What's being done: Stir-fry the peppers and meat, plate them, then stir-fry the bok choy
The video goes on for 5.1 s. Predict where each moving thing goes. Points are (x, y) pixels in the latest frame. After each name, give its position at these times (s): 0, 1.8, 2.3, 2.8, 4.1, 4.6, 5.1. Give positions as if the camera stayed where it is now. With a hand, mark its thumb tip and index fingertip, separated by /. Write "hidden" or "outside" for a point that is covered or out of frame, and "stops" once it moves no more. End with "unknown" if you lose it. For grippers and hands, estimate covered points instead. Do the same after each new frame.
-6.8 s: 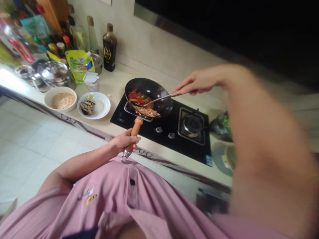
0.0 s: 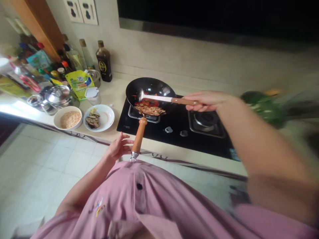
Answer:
metal spatula with wooden handle: (168, 100) (178, 102) (173, 106) (176, 107) (174, 101) (188, 94) (162, 109)
white plate: (99, 118) (100, 120) (133, 100) (146, 98) (137, 94) (116, 96) (93, 122)
sliced dried tofu: (93, 120) (92, 121) (120, 93) (145, 91) (160, 96) (151, 99) (151, 99)
left hand: (125, 131)/(130, 137) (98, 135)/(93, 128) (117, 104)/(119, 96) (129, 100)/(133, 95) (124, 97)/(127, 91) (104, 107)/(102, 98) (87, 138)/(79, 130)
right hand: (186, 90)/(181, 99) (189, 118)/(185, 118) (196, 122)/(191, 113) (194, 119)/(192, 110) (188, 114)/(187, 106) (203, 100)/(205, 96) (174, 110)/(169, 116)

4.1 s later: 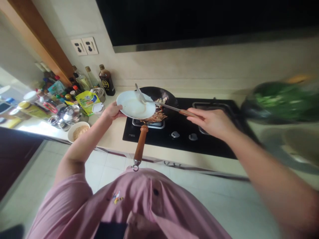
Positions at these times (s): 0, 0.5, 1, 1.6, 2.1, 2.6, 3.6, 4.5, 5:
black wok with wooden handle: (158, 104) (158, 104) (158, 104) (150, 108) (152, 107) hidden hidden hidden hidden
metal spatula with wooden handle: (170, 108) (184, 100) (162, 116) (162, 117) (162, 117) hidden hidden hidden hidden
white plate: (136, 105) (117, 110) (99, 134) (94, 143) (100, 148) (23, 196) outside outside outside
sliced dried tofu: (159, 104) (152, 107) (152, 107) (152, 107) (152, 107) hidden hidden hidden hidden
left hand: (124, 109)/(126, 104) (107, 120)/(105, 113) (94, 149)/(88, 143) (92, 161)/(85, 154) (95, 172)/(89, 164) (15, 224)/(14, 213) outside outside outside
right hand: (188, 118)/(187, 111) (200, 103)/(203, 99) (176, 116)/(171, 122) (136, 144)/(139, 144) (155, 148)/(149, 151) unknown

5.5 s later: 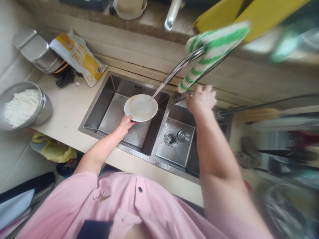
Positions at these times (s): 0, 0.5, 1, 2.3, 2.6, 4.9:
white plate: (141, 108) (138, 100) (140, 95) (146, 109) (136, 106) outside
left hand: (135, 118)/(132, 108) (131, 113)/(127, 103) (136, 110)/(136, 108) (136, 117)/(137, 112) (130, 115)/(130, 110) outside
right hand: (183, 96)/(190, 94) (148, 107)/(148, 105) (147, 104)/(147, 101) (158, 110)/(157, 110) (154, 92)/(151, 94) outside

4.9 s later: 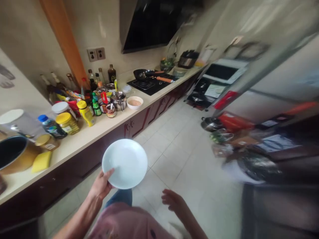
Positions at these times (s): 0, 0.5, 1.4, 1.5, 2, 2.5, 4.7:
white plate: (125, 163) (167, 109) (147, 96) stops
left hand: (115, 169)/(115, 166) (161, 112)/(157, 112) (148, 100)/(143, 102) (148, 101)/(143, 102) (146, 101)/(146, 103) (160, 92)/(162, 94) (103, 84)/(98, 80)
right hand: (165, 191)/(163, 190) (188, 146)/(187, 148) (193, 89)/(190, 93) (188, 85)/(186, 88) (167, 84)/(166, 84) (165, 86)/(165, 86) unknown

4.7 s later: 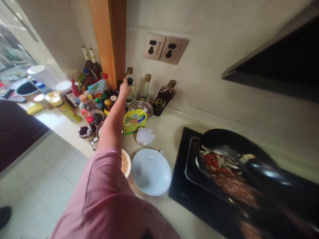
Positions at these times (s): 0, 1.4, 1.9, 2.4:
glass soy sauce bottle with black cap: (130, 95) (131, 90) (137, 71) (190, 87)
left hand: (131, 89)/(130, 80) (135, 81)/(131, 79) (143, 57)/(137, 54) unknown

